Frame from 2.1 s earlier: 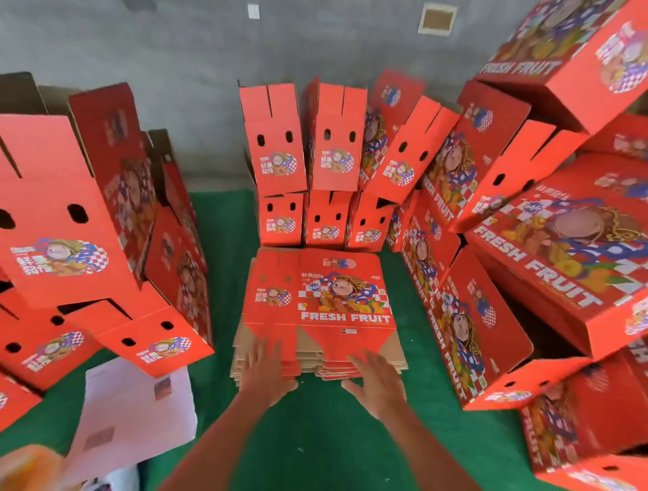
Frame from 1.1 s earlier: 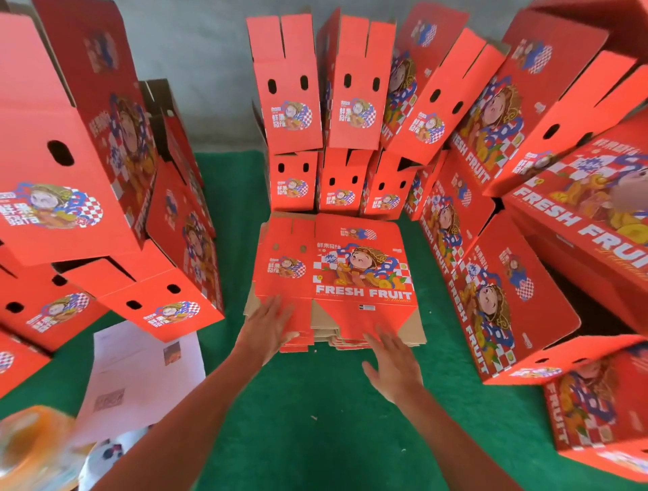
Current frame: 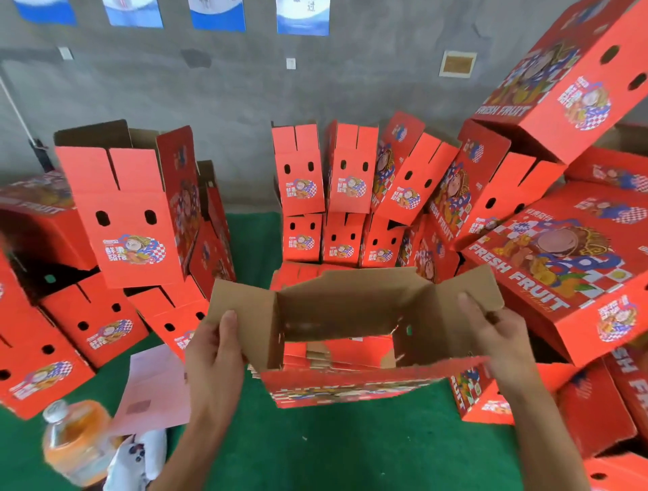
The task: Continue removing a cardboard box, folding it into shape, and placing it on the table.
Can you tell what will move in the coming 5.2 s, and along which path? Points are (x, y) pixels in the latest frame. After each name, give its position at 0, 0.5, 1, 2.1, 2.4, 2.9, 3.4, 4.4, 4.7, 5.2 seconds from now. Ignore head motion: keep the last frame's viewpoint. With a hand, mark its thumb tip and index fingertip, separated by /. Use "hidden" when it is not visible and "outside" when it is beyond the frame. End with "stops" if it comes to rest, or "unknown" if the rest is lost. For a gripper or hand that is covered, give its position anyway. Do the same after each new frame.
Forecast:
red Fresh Fruit cardboard box: (354, 339) (346, 378) (348, 379) (358, 382) (358, 391) (356, 391) (344, 381) outside outside outside
left hand: (228, 314)/(242, 328) (277, 336)/(295, 329) (269, 315)/(286, 316) (318, 306)/(323, 294) (357, 353)/(345, 319) (358, 331)/(332, 307) (332, 311)/(302, 309) (61, 90)/(10, 28) outside outside
right hand: (460, 297)/(451, 303) (444, 321)/(445, 347) (443, 322)/(443, 312) (397, 338)/(401, 308) (387, 359)/(389, 333) (446, 336)/(431, 358) (419, 351)/(404, 390) (60, 62)/outside outside outside

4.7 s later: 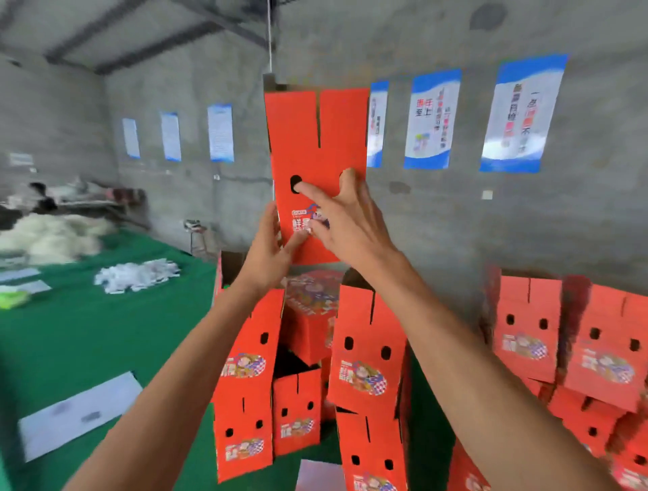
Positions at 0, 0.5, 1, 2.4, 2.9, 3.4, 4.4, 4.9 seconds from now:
red Fresh Fruit cardboard box: (319, 177) (328, 213) (317, 236) hidden hidden hidden (472, 352) (472, 352)
red Fresh Fruit cardboard box: (466, 471) hidden hidden outside outside outside outside outside
left hand: (304, 234)/(291, 209) (313, 252)/(299, 223) (310, 266)/(292, 246) outside outside outside outside outside
right hand: (317, 219)/(301, 180) (326, 241)/(316, 214) (309, 258)/(309, 238) outside outside outside outside outside

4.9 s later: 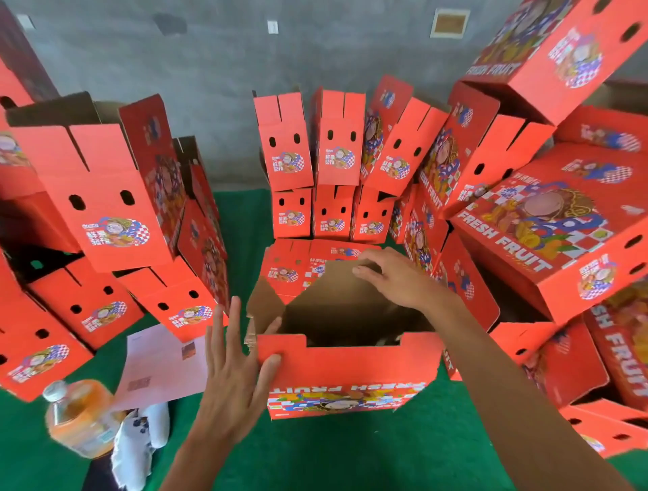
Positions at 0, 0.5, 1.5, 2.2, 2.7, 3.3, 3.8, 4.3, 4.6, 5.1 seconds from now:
red Fresh Fruit cardboard box: (344, 349) (343, 350) (346, 358) (344, 363) (345, 366) (337, 341) (304, 240) (164, 14) outside (55, 18)
left hand: (277, 352)/(277, 323) (285, 332)/(260, 306) (310, 342)/(313, 325) (299, 317)/(316, 308) (327, 325)/(305, 292) (305, 288)/(279, 289) (187, 201)/(197, 217) outside outside outside
right hand: (354, 270)/(362, 278) (353, 283)/(347, 264) (381, 328)/(387, 281) (385, 310)/(376, 309) (367, 329)/(378, 309) (411, 310)/(390, 341) (355, 191)/(358, 172) (28, 73)/outside outside (41, 66)/outside

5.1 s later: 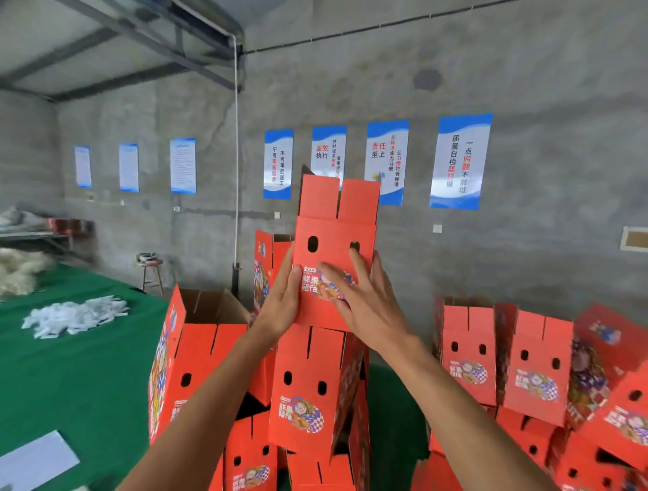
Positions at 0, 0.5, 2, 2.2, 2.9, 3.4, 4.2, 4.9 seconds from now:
red Fresh Fruit cardboard box: (336, 251) outside stops
red Fresh Fruit cardboard box: (435, 476) (435, 476) outside outside outside outside outside outside
left hand: (299, 266)/(297, 243) (351, 295)/(363, 304) outside outside outside outside outside outside
right hand: (340, 296)/(325, 262) (400, 338)/(370, 301) outside outside outside outside outside outside

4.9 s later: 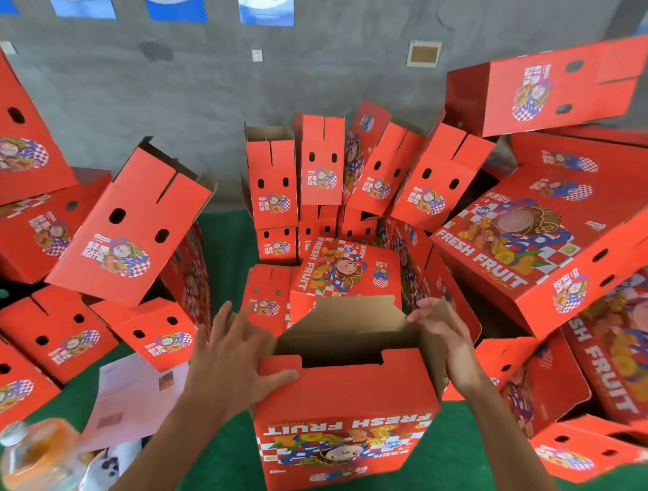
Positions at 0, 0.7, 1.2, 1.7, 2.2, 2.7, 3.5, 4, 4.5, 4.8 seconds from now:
red Fresh Fruit cardboard box: (346, 395) (356, 395) (355, 407) (352, 401) (351, 405) (348, 288) outside outside outside outside
left hand: (298, 367)/(268, 344) (328, 362)/(341, 325) (312, 348)/(331, 335) (330, 332)/(319, 316) (331, 338)/(290, 315) (285, 230)/(256, 236) outside unknown
right hand: (422, 319)/(413, 311) (392, 343)/(404, 310) (375, 360)/(375, 336) (373, 325)/(380, 323) (426, 345)/(431, 414) (442, 260)/(430, 272) outside outside outside outside

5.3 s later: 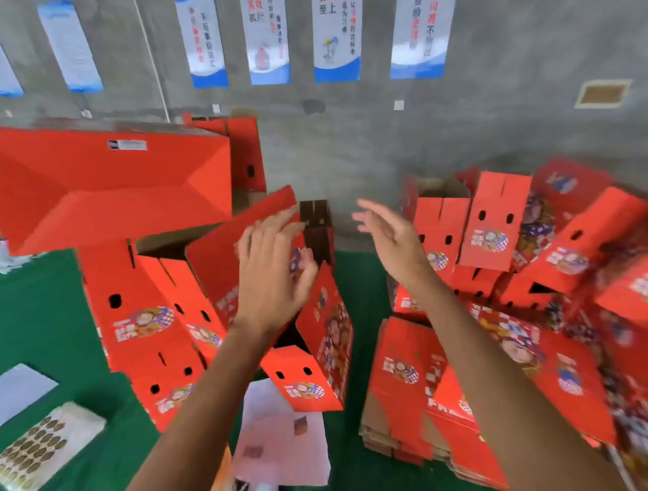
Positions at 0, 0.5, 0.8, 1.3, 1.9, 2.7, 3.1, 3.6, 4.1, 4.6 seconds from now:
red Fresh Fruit cardboard box: (521, 370) (521, 370) (522, 372) (545, 310) (444, 57) outside outside hidden hidden hidden
red Fresh Fruit cardboard box: (430, 390) (430, 390) (430, 390) (430, 390) (430, 390) (430, 390) (430, 390) (430, 390) (480, 392) (521, 403)
left hand: (306, 252)/(300, 227) (503, 352)/(484, 327) (488, 362)/(445, 342) (474, 288)/(462, 296) (306, 20)/(334, 77) outside/(14, 26) (118, 63)/(119, 79) (426, 318)/(424, 317) (420, 409)/(372, 390) (444, 446)/(399, 399)
right hand: (369, 216)/(358, 204) (573, 360)/(568, 350) (591, 416)/(609, 427) (642, 308)/(636, 296) outside (196, 50)/(183, 61) (218, 92)/(223, 92) (468, 311)/(480, 302) (517, 472)/(549, 462) (603, 471)/(626, 441)

